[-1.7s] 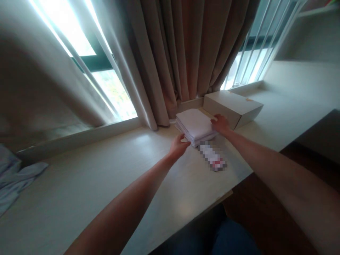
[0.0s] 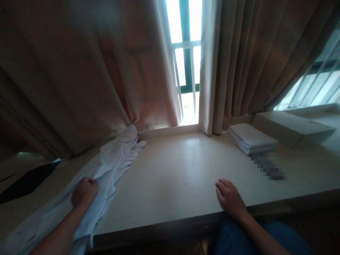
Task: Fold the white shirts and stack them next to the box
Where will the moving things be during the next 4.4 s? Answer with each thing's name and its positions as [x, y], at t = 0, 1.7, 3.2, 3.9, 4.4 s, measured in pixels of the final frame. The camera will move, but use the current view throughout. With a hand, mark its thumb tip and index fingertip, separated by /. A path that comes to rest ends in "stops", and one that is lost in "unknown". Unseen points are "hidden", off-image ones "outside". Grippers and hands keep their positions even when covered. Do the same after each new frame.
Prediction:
white long-sleeved collared shirt: [88, 188] [190, 202] [203, 198] [202, 199] [195, 192]
left hand: [96, 178]/[96, 182] outside/[230, 243] [142, 172]/[141, 168] [187, 169]/[186, 168] [181, 155]/[178, 149]
right hand: [219, 190]/[216, 185] [201, 205]/[199, 206] [251, 159]/[252, 155] [214, 164]/[215, 164] [206, 155]/[203, 148]

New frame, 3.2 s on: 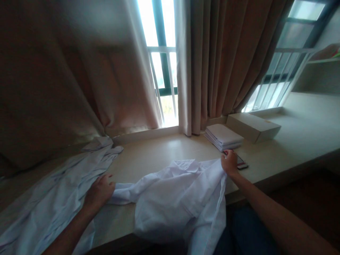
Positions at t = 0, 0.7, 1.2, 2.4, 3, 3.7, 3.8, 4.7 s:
white long-sleeved collared shirt: [181, 198] [181, 200] [173, 193] [179, 194] [175, 194] [173, 195] [172, 195] [177, 195]
left hand: [115, 181]/[114, 177] [167, 172]/[166, 171] [160, 159]/[157, 153] [172, 187]/[172, 176] [173, 184]/[172, 173] [160, 158]/[159, 160] stops
right hand: [222, 156]/[222, 153] [192, 165]/[193, 164] [184, 156]/[181, 149] [214, 158]/[212, 161] [176, 169]/[177, 162] [176, 170]/[177, 163] [176, 170]/[177, 163] [181, 157]/[182, 154]

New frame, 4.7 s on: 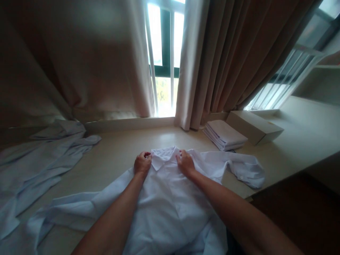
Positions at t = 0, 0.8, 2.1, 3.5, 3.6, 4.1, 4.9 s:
white long-sleeved collared shirt: [170, 204] [172, 202] [160, 204] [157, 195] [162, 196] [159, 201] [176, 211]
left hand: [151, 155]/[150, 154] [150, 154]/[150, 156] [141, 176]/[139, 165] [140, 160]/[142, 153] [149, 165]/[154, 159] [178, 186]/[177, 172] [180, 186]/[177, 172]
right hand: [178, 157]/[179, 152] [175, 148]/[176, 148] [169, 173]/[170, 162] [190, 190]/[192, 188] [201, 193]/[206, 193] [208, 227]/[202, 215] outside

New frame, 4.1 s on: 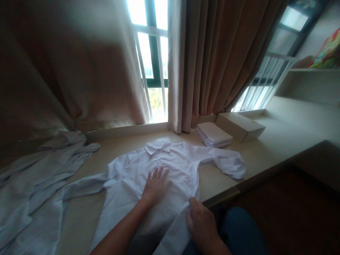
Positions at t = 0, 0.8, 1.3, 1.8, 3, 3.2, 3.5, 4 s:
white long-sleeved collared shirt: [151, 195] [164, 200] [168, 199] [164, 201] [160, 202] [160, 203] [160, 202] [158, 206]
left hand: [169, 182]/[169, 170] [170, 182]/[169, 170] [171, 184]/[169, 172] [171, 187]/[168, 173] [142, 185]/[138, 174] [143, 185]/[138, 174] unknown
right hand: [192, 212]/[188, 204] [228, 225]/[228, 225] [218, 192]/[210, 189] [175, 175]/[177, 165] [175, 176]/[177, 166] [162, 175]/[165, 164] [150, 179]/[155, 167] unknown

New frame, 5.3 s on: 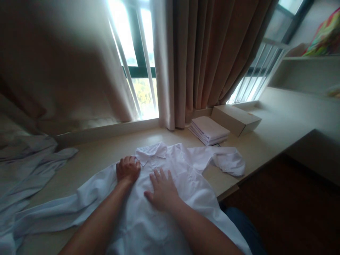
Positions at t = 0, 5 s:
left hand: [138, 161]/[135, 158] [126, 214]/[127, 206]
right hand: [145, 193]/[150, 174] [201, 157]/[198, 155]

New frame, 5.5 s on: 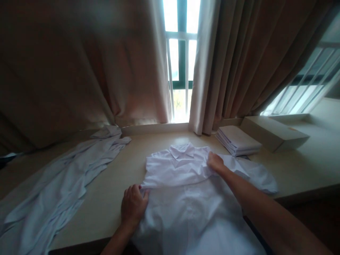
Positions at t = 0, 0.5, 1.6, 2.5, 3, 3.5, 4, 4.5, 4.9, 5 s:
white long-sleeved collared shirt: [186, 198] [177, 193] [178, 192] [176, 194] [177, 195] [178, 198] [179, 200] [175, 195] [180, 193] [180, 193]
left hand: [148, 189]/[143, 187] [139, 188]/[139, 192] [131, 186]/[131, 187] [134, 185]/[134, 183] [131, 185]/[131, 184] [136, 184]/[133, 185] stops
right hand: [206, 159]/[204, 156] [149, 162]/[150, 156] [210, 172]/[212, 163] [194, 171]/[192, 163] [212, 168]/[212, 161] [213, 167]/[214, 162] [214, 167]/[214, 163] [216, 166]/[215, 162] [213, 165]/[213, 160] [212, 164]/[213, 159]

